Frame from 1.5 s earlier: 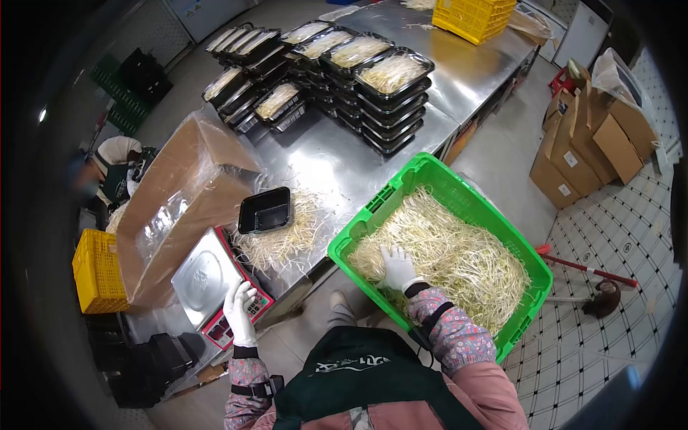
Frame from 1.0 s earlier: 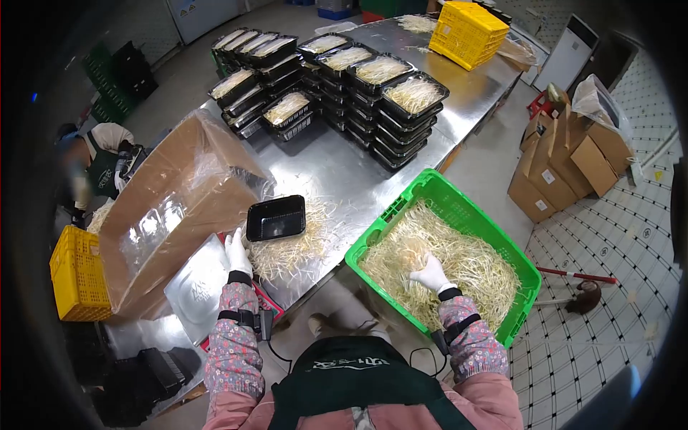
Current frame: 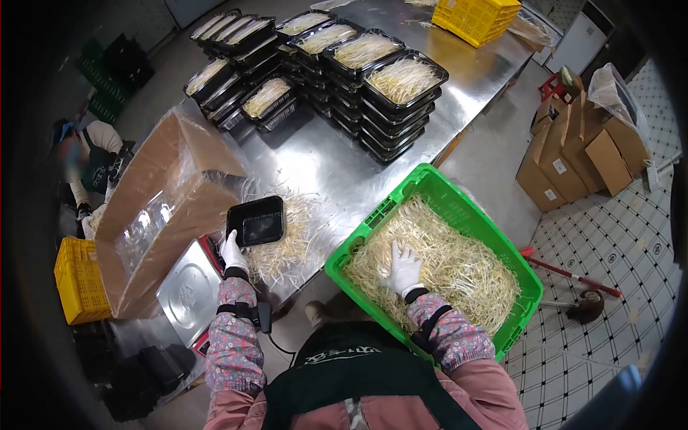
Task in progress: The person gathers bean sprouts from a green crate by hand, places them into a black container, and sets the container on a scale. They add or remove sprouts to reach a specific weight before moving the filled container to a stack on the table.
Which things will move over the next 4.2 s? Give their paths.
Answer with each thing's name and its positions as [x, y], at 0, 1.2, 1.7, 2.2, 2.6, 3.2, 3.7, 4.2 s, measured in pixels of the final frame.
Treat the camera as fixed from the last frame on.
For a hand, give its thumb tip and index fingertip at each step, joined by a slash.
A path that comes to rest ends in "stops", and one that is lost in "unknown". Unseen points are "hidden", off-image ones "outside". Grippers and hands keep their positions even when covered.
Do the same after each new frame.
black plastic tray: [255, 221] [211, 274] [180, 297] stops
bunch of bean sprouts: [387, 258] [220, 268] [183, 291] stops
left hand: [234, 229]/[233, 230] [201, 278]/[188, 257] [180, 307]/[161, 290] [175, 300]/[169, 290] [174, 302]/[168, 290] [166, 300]/[157, 287] [181, 301]/[171, 286] [159, 312]/[149, 299]
right hand: [386, 277]/[399, 238] [213, 269]/[199, 253] [185, 310]/[173, 298] [200, 284]/[197, 271] [194, 249]/[200, 242] [182, 290]/[162, 264] [189, 270]/[194, 262] [257, 243]/[253, 223]

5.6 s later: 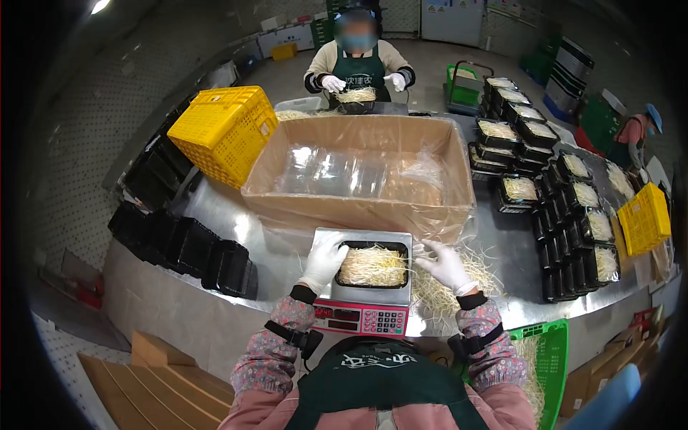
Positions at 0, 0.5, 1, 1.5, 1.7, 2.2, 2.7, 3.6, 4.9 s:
black plastic tray: [372, 266] [372, 266] [372, 266] [372, 266] [372, 266] [372, 266] [372, 266] [372, 266] [396, 258]
clear plastic lid: hidden hidden hidden hidden hidden hidden [402, 182] [376, 261] [395, 257]
bunch of bean sprouts: [372, 266] [372, 266] [372, 266] [372, 266] [372, 266] [372, 266] [372, 266] [372, 266] [396, 258]
left hand: [344, 250]/[342, 236] [338, 255]/[326, 232] [358, 281]/[343, 244] [381, 268]/[382, 253] [387, 279]/[387, 245] [301, 281]/[293, 266] [290, 288]/[288, 277] [359, 251]/[359, 237] [360, 270]/[350, 268]
right hand: [419, 259]/[424, 244] [399, 246]/[399, 243] [394, 252]/[393, 243] [366, 267]/[385, 245] [405, 219]/[416, 197] [397, 188]/[400, 171] [406, 178]/[406, 174] [414, 256]/[416, 241] [427, 273]/[434, 268]

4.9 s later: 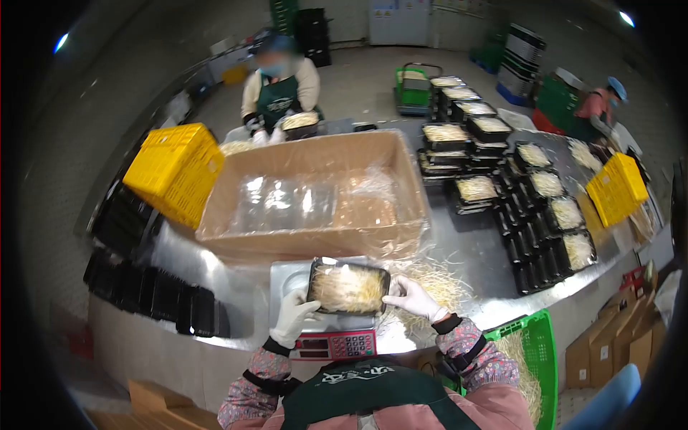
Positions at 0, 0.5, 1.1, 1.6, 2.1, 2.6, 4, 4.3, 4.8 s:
black plastic tray: [348, 287] [475, 188] [481, 178] stops
black plastic tray: hidden hidden hidden hidden [180, 297] [430, 280] stops
clear plastic lid: [348, 285] [475, 185] [481, 176] stops
bunch of bean sprouts: [348, 287] [475, 187] [481, 177] stops
left hand: [315, 303]/[305, 302] [333, 272]/[316, 253] [371, 289]/[354, 266] [239, 294]/[215, 288] [191, 304]/[184, 307] [411, 297]/[415, 294] [483, 371]/[491, 369] [484, 375]/[491, 372] [480, 379]/[485, 377]
right hand: [383, 297]/[390, 290] [488, 194]/[493, 195] [494, 199]/[489, 197] [526, 233]/[518, 226] [518, 268]/[508, 263] [558, 419]/[557, 408] [482, 358]/[506, 345] [481, 357]/[495, 347] [486, 361]/[494, 355]

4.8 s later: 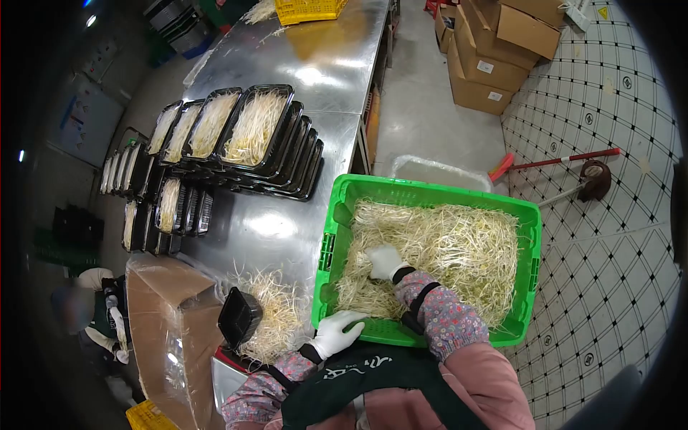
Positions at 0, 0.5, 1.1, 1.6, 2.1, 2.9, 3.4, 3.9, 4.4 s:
bunch of bean sprouts: [373, 266] [432, 199] [479, 257] [478, 258] [478, 263] [488, 264] [477, 282] [487, 281] [479, 269]
left hand: [361, 325]/[364, 316] [352, 312]/[355, 304] [436, 260]/[420, 244] [461, 251]/[441, 222] [468, 253]/[449, 225] [476, 286]/[490, 229] [451, 295]/[469, 255] [433, 320]/[436, 294] [454, 305]/[469, 266]
right hand: [371, 271]/[369, 257] [429, 232]/[430, 196] [515, 266]/[520, 251] [502, 259]/[515, 248] [494, 261]/[508, 252] [497, 255]/[512, 232] [489, 297]/[501, 268] [506, 271]/[511, 258] [486, 275]/[498, 239]

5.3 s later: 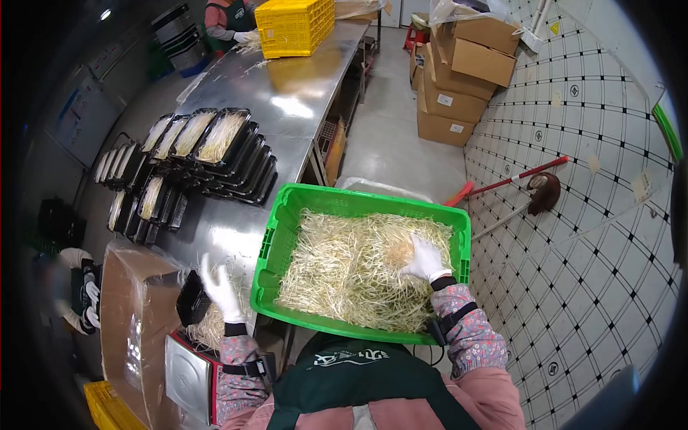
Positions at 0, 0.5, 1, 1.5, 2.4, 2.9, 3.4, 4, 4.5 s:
black plastic tray: [193, 299] [193, 299] [193, 296] [194, 296] [191, 299] [187, 304] [229, 268] [181, 332] [172, 369]
bunch of bean sprouts: [402, 255] [434, 236] [406, 251] [440, 265] [433, 265] [415, 260] [388, 246] [183, 337] [171, 360]
left hand: [220, 267]/[205, 255] [169, 315]/[179, 317] [186, 313]/[191, 316] [187, 313]/[188, 313] [189, 318]/[193, 318] [168, 317]/[171, 312] [210, 269]/[195, 255] [174, 356]/[166, 342] [170, 384]/[156, 377]
right hand: [403, 271]/[415, 234] [440, 254]/[437, 226] [410, 266]/[409, 240] [456, 275]/[438, 258] [430, 280]/[442, 250] [415, 279]/[430, 254] [400, 262]/[409, 228] [191, 352]/[171, 336] [185, 387]/[175, 382]

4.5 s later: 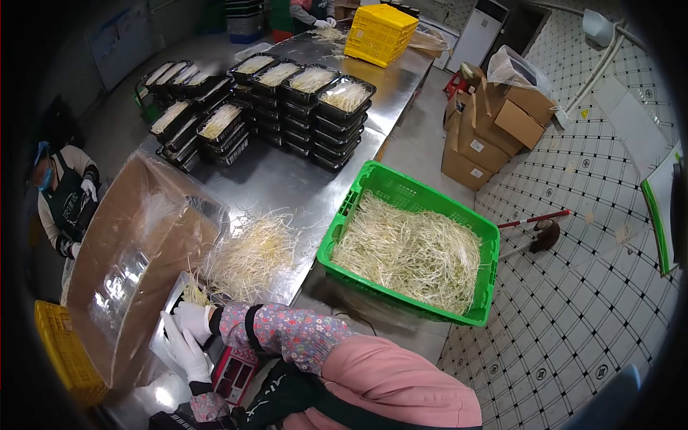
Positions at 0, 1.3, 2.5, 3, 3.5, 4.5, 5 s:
bunch of bean sprouts: [195, 299] [184, 318] stops
left hand: [179, 331]/[159, 318] [177, 331]/[163, 319] [194, 334]/[152, 329] [193, 355]/[147, 341] [193, 320]/[180, 311] [192, 323]/[172, 312] [192, 330]/[163, 316]
right hand: [194, 340]/[181, 331] [224, 237]/[227, 231] [157, 275]/[156, 271] [179, 281]/[164, 261] [181, 334]/[175, 300] [202, 303]/[199, 300] [186, 287]/[179, 286]

